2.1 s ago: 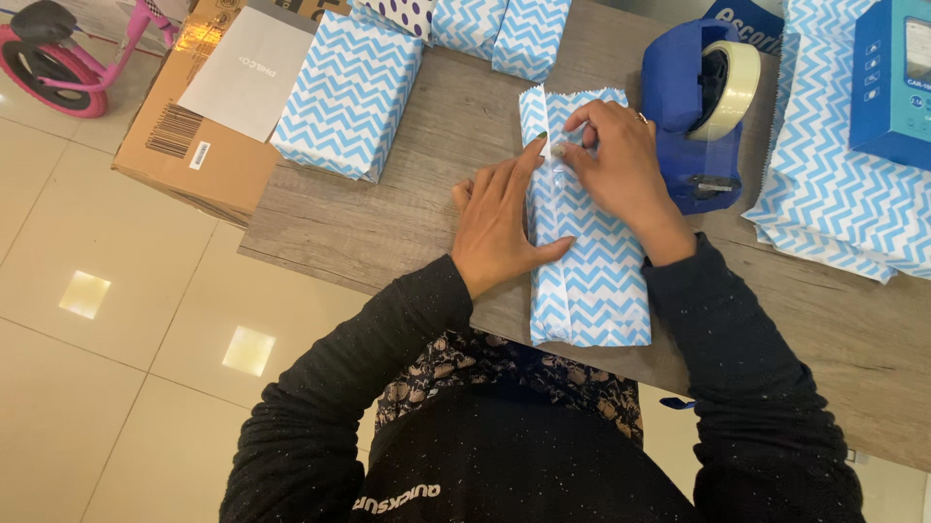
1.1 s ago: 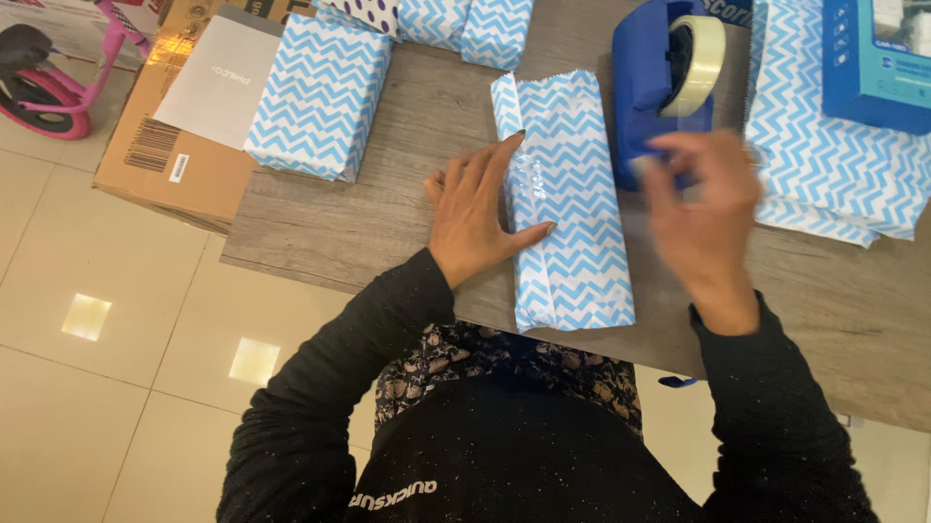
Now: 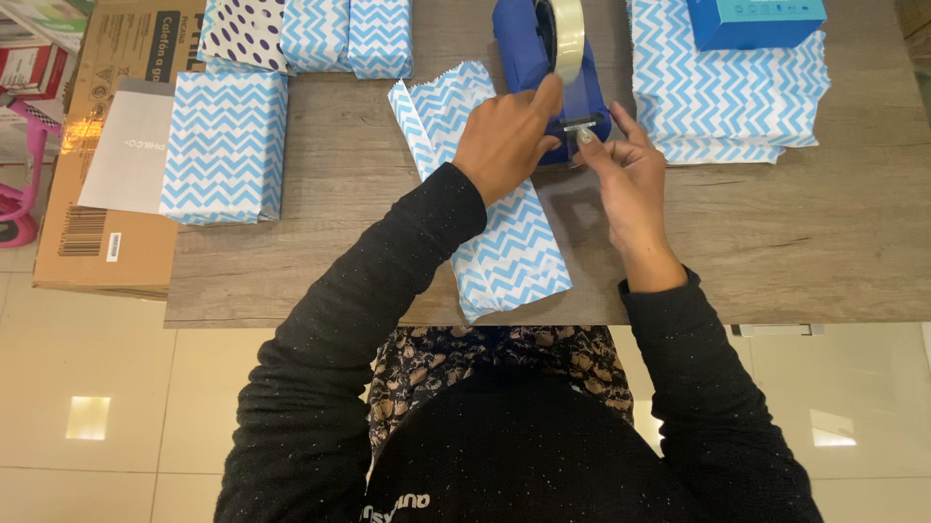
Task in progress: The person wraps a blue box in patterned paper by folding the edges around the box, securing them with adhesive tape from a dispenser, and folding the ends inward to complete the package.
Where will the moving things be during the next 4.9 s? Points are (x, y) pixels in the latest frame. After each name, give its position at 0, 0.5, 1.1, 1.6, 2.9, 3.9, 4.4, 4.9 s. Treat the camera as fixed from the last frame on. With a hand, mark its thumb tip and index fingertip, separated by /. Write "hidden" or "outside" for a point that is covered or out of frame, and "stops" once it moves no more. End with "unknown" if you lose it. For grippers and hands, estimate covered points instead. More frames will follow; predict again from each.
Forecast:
strip of clear tape: (580, 132) (588, 137) (576, 168) (519, 197) (492, 240) (506, 260) (497, 264) (429, 238)
left hand: (554, 141)/(549, 109) (557, 119)/(589, 119) (549, 136)/(572, 99) (516, 197)/(517, 187) (478, 262)/(492, 256) (473, 250)/(488, 252) (485, 258)/(495, 260) (423, 246)/(435, 237)
right hand: (582, 135)/(574, 156) (571, 133)/(576, 158) (574, 156)/(585, 165) (578, 191)/(537, 206) (508, 241)/(509, 217) (516, 269)/(532, 279) (511, 268)/(505, 251) (517, 218)/(520, 223)

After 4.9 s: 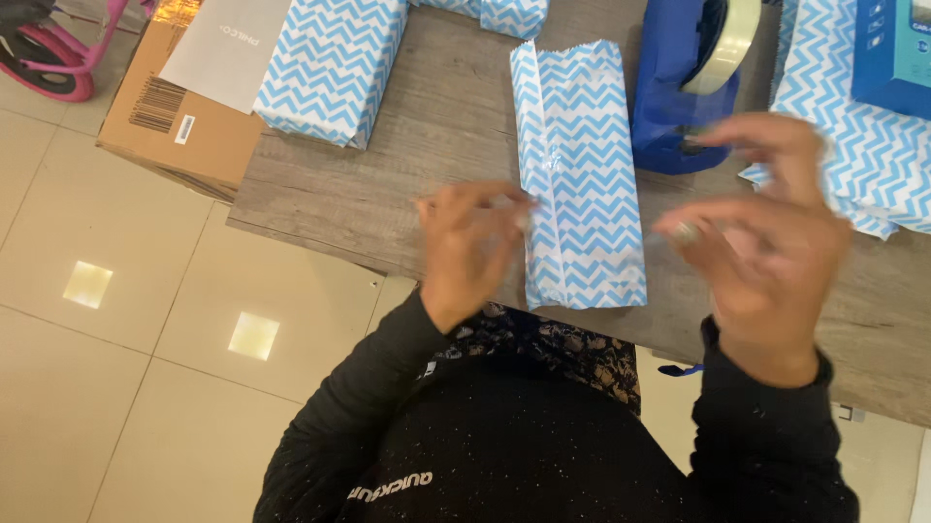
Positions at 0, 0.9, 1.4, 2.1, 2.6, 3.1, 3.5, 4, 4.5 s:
blue box in chevron wrapping paper: (579, 177) (578, 170) (579, 167) (579, 173) (581, 174) (588, 178) (597, 172) (603, 183) (603, 183)
strip of clear tape: (535, 208) (559, 234) (555, 240) (552, 229) (558, 218) (558, 218) (558, 218) hidden hidden
strip of clear tape: hidden hidden hidden hidden hidden hidden hidden (728, 104) (727, 140)
left hand: (523, 214)/(539, 209) (550, 266)/(559, 257) (551, 268)/(557, 261) (550, 271)/(558, 267) (530, 247)/(552, 227) (558, 213)/(544, 157) (559, 207)/(556, 148) (674, 138)/(688, 111) (682, 140)/(698, 98)
right hand: (669, 213)/(662, 219) (548, 216)/(555, 201) (541, 228)/(547, 199) (546, 194)/(558, 145) (599, 161)/(599, 139) (703, 134)/(731, 128) (717, 121)/(744, 113) (744, 92)/(726, 107) (734, 143)/(705, 172)

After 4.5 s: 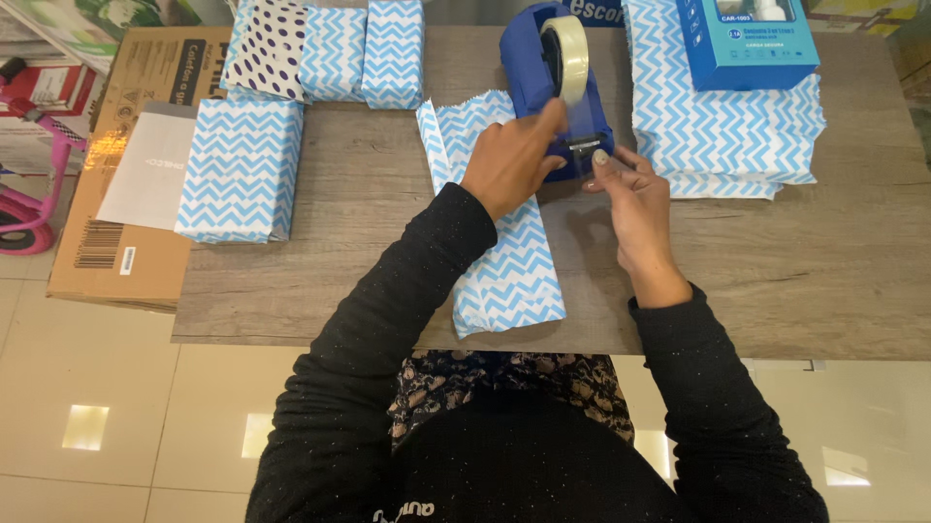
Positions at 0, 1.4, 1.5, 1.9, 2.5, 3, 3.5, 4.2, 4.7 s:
blue box in chevron wrapping paper: (499, 232) (499, 232) (499, 232) (499, 232) (499, 232) (499, 232) (499, 232) (506, 151) (533, 265)
strip of clear tape: (594, 154) (587, 178) (588, 181) (564, 155) (565, 169) (543, 148) stops
left hand: (559, 163)/(556, 126) (570, 166)/(582, 162) (580, 186)/(584, 170) (554, 158)/(561, 156) (547, 163)/(573, 169) (520, 136)/(526, 139) (452, 119)/(448, 94) (446, 234)/(386, 142) (458, 260)/(428, 214)
right hand: (597, 156)/(587, 184) (598, 165)/(592, 196) (593, 165)/(588, 198) (639, 164)/(623, 144) (568, 176)/(584, 162) (560, 161)/(572, 159) (592, 144)/(602, 129) (527, 231)/(548, 175) (537, 216)/(592, 147)

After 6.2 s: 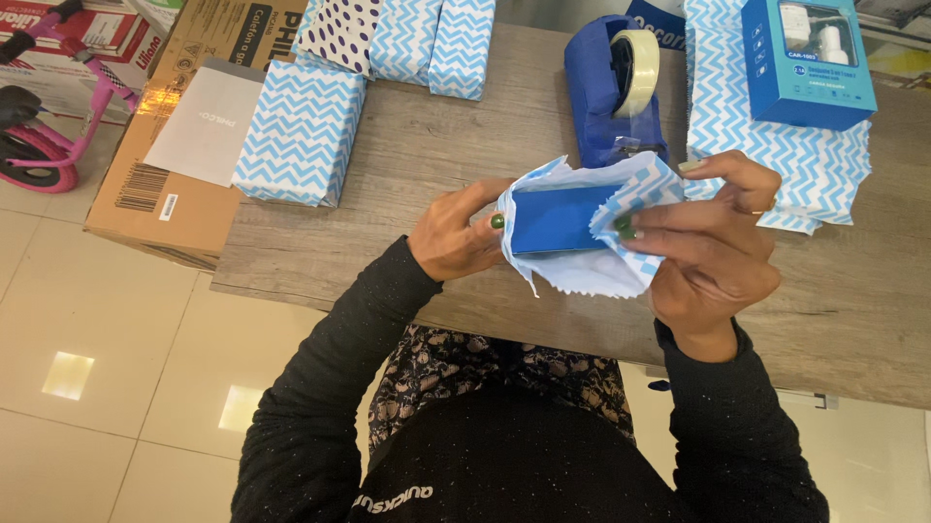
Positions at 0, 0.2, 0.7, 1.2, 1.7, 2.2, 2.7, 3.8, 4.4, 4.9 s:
blue box in chevron wrapping paper: (582, 225) (582, 225) (584, 236) (592, 226) (600, 217) (603, 216) (612, 236) stops
left hand: (529, 239)/(506, 219) (529, 233)/(507, 222) (530, 241)/(498, 235) (538, 265)/(531, 225) (562, 267)/(561, 241) (556, 250)/(567, 243) (561, 262)/(571, 261) (551, 257)/(571, 252) (556, 255)/(564, 251) (558, 267)/(565, 253)
right hand: (663, 233)/(625, 246) (652, 239)/(639, 252) (644, 251)/(634, 250) (617, 259)/(627, 239) (625, 248)/(628, 239) (613, 247)/(624, 235) (616, 258)/(624, 214) (600, 279)/(668, 172) (618, 242)/(624, 203) (607, 251)/(597, 212)

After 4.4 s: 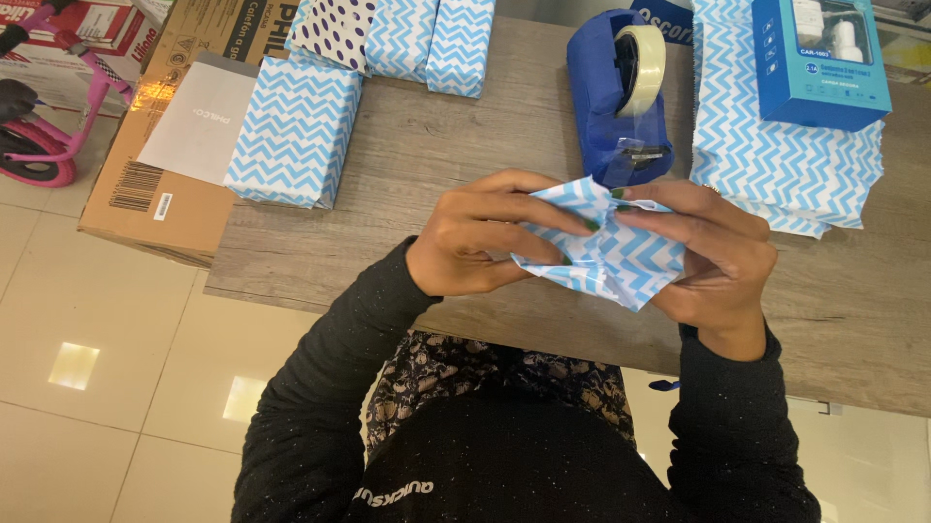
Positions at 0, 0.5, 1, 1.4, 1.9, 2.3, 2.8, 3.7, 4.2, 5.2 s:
blue box in chevron wrapping paper: (607, 244) (606, 252) (601, 254) (605, 249) (604, 234) (591, 228) (601, 225) (602, 227) (603, 233) (613, 236)
left hand: (552, 270)/(561, 264) (554, 282)/(562, 267) (560, 275)/(573, 224) (563, 279)/(572, 238) (563, 270)/(559, 242) (558, 247)/(559, 215) (566, 243)/(575, 243) (572, 255)/(575, 224) (576, 258)/(583, 248) (578, 272)/(593, 246)
right hand: (618, 253)/(625, 212) (606, 263)/(596, 222) (611, 260)/(623, 247) (647, 270)/(636, 264) (648, 270)/(658, 270) (633, 258)/(666, 213) (612, 264)/(625, 250) (612, 267)/(636, 242) (647, 260)/(635, 242) (634, 266)/(631, 258)

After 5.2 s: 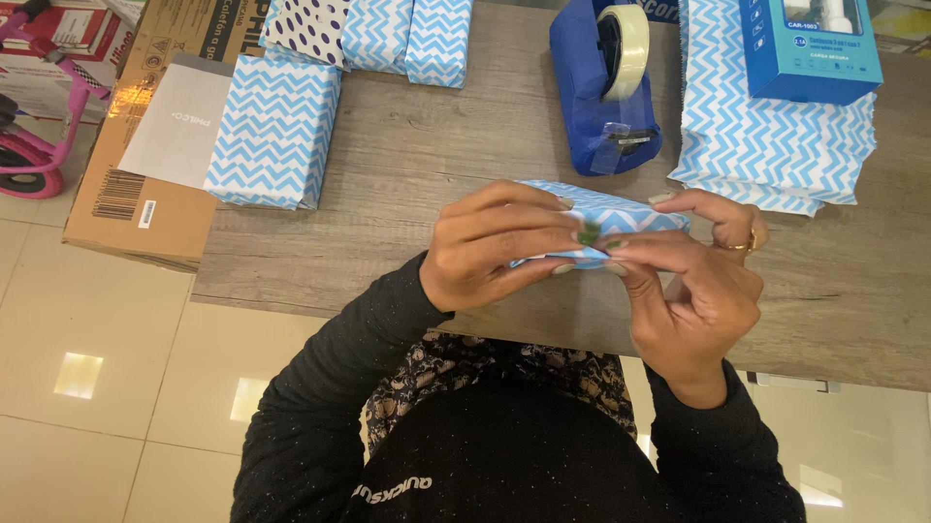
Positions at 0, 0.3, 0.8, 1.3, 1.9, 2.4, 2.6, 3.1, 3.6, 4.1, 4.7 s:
blue box in chevron wrapping paper: (596, 225) (596, 232) (593, 229) (597, 243) (571, 190) (523, 167) (539, 180) (560, 201) (562, 192) (557, 195) (601, 149)
left hand: (562, 264)/(576, 237) (569, 260)/(576, 249) (563, 245)/(566, 235) (552, 279)/(573, 261) (531, 230)/(522, 187) (447, 118)/(438, 67) (453, 123)/(448, 101) (481, 133)/(484, 118) (491, 138)/(486, 92) (493, 144)/(485, 92) (581, 211)/(559, 185)
right hand: (619, 255)/(617, 247) (620, 242)/(628, 241) (566, 289)/(617, 238) (603, 264)/(622, 239) (600, 286)/(729, 182) (569, 317)/(576, 238) (600, 281)/(623, 230) (629, 249)/(634, 230) (640, 240)/(645, 238) (621, 243)/(635, 236) (538, 279)/(575, 256)

